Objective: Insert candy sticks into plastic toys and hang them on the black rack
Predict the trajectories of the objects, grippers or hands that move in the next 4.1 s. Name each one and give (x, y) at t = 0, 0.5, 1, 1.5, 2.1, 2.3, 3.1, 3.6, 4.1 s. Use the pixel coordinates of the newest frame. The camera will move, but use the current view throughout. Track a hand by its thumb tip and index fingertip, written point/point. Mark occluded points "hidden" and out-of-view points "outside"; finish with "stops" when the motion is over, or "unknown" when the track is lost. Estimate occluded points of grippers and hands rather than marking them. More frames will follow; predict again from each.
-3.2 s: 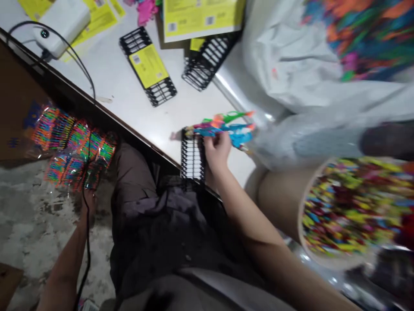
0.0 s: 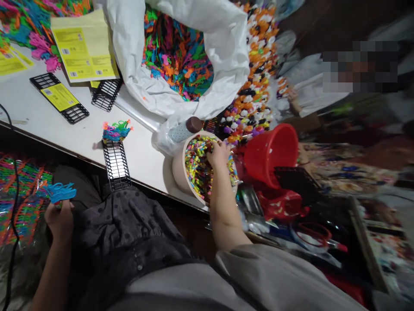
blue plastic toy gun: hidden (61, 185) (63, 171) (28, 190) (119, 219) (84, 215) (85, 209) (88, 206) (93, 204)
blue plastic toy gun: hidden hidden hidden hidden (119, 247) (109, 213) (102, 210) (105, 207) (108, 208)
small bunch of candy sticks: (211, 149) (217, 148) hidden hidden (124, 190) (121, 203) (120, 196) (123, 193) (126, 199)
right hand: (208, 153)/(211, 143) (215, 145)/(212, 154) unknown

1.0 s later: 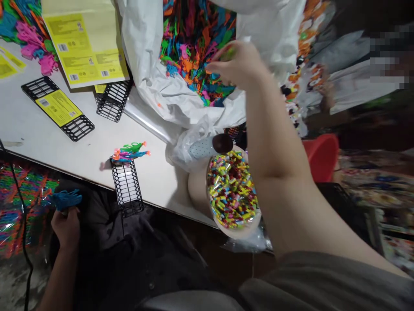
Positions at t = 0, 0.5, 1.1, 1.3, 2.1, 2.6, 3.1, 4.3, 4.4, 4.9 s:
blue plastic toy gun: (66, 200) (22, 240) (134, 283) (91, 272) (93, 267) (97, 261) (103, 252) (100, 225) (102, 223) (103, 168)
blue plastic toy gun: hidden hidden outside (124, 274) (115, 263) (118, 257) (121, 254) (169, 157) (169, 156) (153, 155)
small bunch of candy sticks: hidden hidden (152, 288) (142, 274) (136, 246) (139, 241) (141, 243) (164, 168) (163, 166) (148, 163)
left hand: (74, 207)/(77, 210) (40, 218)/(38, 206) (138, 263)/(135, 234) (117, 265)/(115, 238) (109, 272)/(106, 247) (114, 264)/(110, 242) (118, 262)/(111, 240) (95, 239)/(89, 231) (97, 238)/(90, 229) (115, 185)/(105, 179)

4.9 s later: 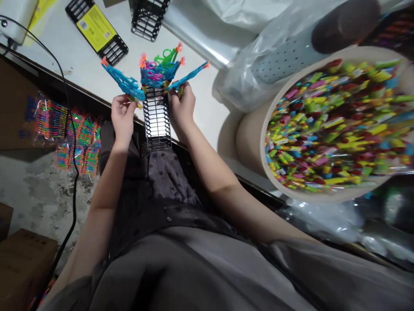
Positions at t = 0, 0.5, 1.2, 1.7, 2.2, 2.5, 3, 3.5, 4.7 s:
black plastic rack with toys: (157, 117) (158, 116) (159, 117) (162, 118) (170, 118) (171, 125) (185, 126) (184, 123) (156, 121)
blue plastic toy gun: (125, 83) (144, 88) (150, 87) (155, 81) (160, 82) hidden hidden hidden hidden
blue plastic toy gun: (188, 77) (175, 80) (172, 82) (172, 74) (178, 70) hidden hidden hidden hidden
small bunch of candy sticks: (180, 90) (176, 92) (174, 95) (174, 89) (179, 87) (194, 102) (169, 119) hidden (170, 116)
left hand: (136, 101)/(128, 100) (143, 98)/(138, 95) (146, 94)/(140, 96) (152, 95)/(143, 93) (157, 96)/(149, 97) (155, 109)/(151, 111) (155, 113)/(159, 107) (155, 115)/(159, 107) (144, 111)/(136, 99)
right hand: (173, 89)/(172, 87) (171, 91)/(170, 92) (171, 91)/(171, 94) (168, 88)/(172, 90) (174, 90)/(176, 87) (191, 108)/(185, 104) (164, 120)/(163, 118) (164, 121)/(163, 122) (162, 114)/(157, 109)

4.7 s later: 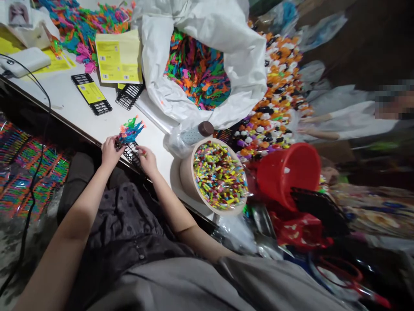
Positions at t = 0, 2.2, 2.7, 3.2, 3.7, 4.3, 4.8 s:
black plastic rack with toys: (133, 154) (131, 145) (127, 140) stops
green and pink toy gun: hidden hidden (129, 155) (109, 170) (114, 170) (117, 172) (120, 175)
small bunch of candy sticks: (142, 153) hidden (151, 156) (128, 168) (129, 170) (132, 171) (135, 172)
left hand: (124, 146)/(119, 137) (118, 127)/(115, 117) (133, 167)/(132, 150) (115, 168)/(112, 166) (119, 169)/(116, 170) (124, 170)/(120, 171) (125, 172)/(122, 173)

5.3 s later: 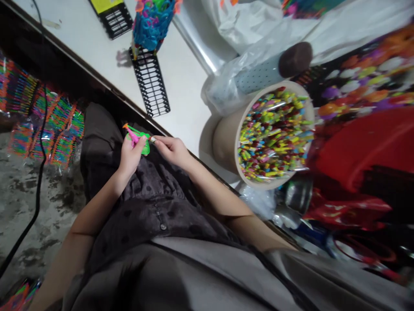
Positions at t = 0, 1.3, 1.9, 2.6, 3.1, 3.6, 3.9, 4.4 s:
green and pink toy gun: (138, 140) (108, 128) (91, 117) (89, 132) (108, 109) (116, 144) (121, 140) (129, 139)
green and orange toy gun: outside outside outside (198, 25) (148, 72) (126, 145) (133, 148) (140, 146)
small bunch of candy sticks: (153, 140) (398, 33) hidden hidden hidden (154, 135) (147, 135) (155, 138)
yellow wrapped candy stick: hidden (125, 126) (108, 118) (106, 133) (131, 116) (145, 154) (151, 156) (157, 153)
left hand: (144, 137)/(139, 139) (114, 125)/(114, 126) (94, 112)/(96, 116) (92, 127)/(93, 127) (115, 117)/(120, 110) (121, 142)/(123, 142) (128, 142)/(129, 144) (137, 142)/(135, 145)
right hand: (152, 144)/(144, 143) outside unknown

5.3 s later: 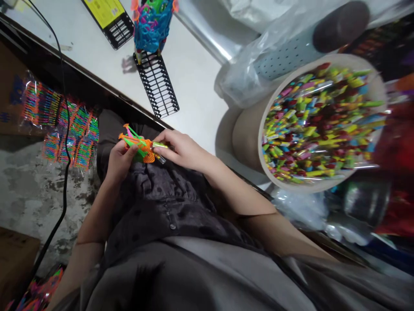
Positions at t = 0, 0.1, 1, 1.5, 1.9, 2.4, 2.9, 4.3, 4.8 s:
green and pink toy gun: (135, 140) (130, 139) (121, 130) (125, 122) (139, 117) (143, 81) (127, 45) (135, 45) (136, 45)
green and orange toy gun: (142, 149) (141, 151) (179, 36) (168, 37) (165, 39) (159, 37) (157, 41) (156, 37) (157, 42)
small bunch of candy sticks: (160, 145) (157, 149) (165, 57) hidden hidden hidden hidden hidden hidden
yellow wrapped candy stick: (160, 158) (156, 157) (125, 152) hidden hidden hidden hidden hidden hidden
left hand: (138, 146)/(140, 142) (135, 145)/(137, 142) (126, 139)/(117, 131) (131, 132)/(131, 126) (129, 124)/(130, 117) (137, 88)/(129, 81) (138, 52)/(126, 52) (138, 52)/(133, 55) (141, 59)/(137, 61)
right hand: (154, 150)/(154, 148) (155, 152)/(153, 148) (162, 50)/(164, 51) (161, 51)/(164, 57) (161, 48)/(163, 56) (157, 46)/(162, 53) (158, 46)/(162, 53) (156, 46)/(159, 49) (158, 54)/(161, 53)

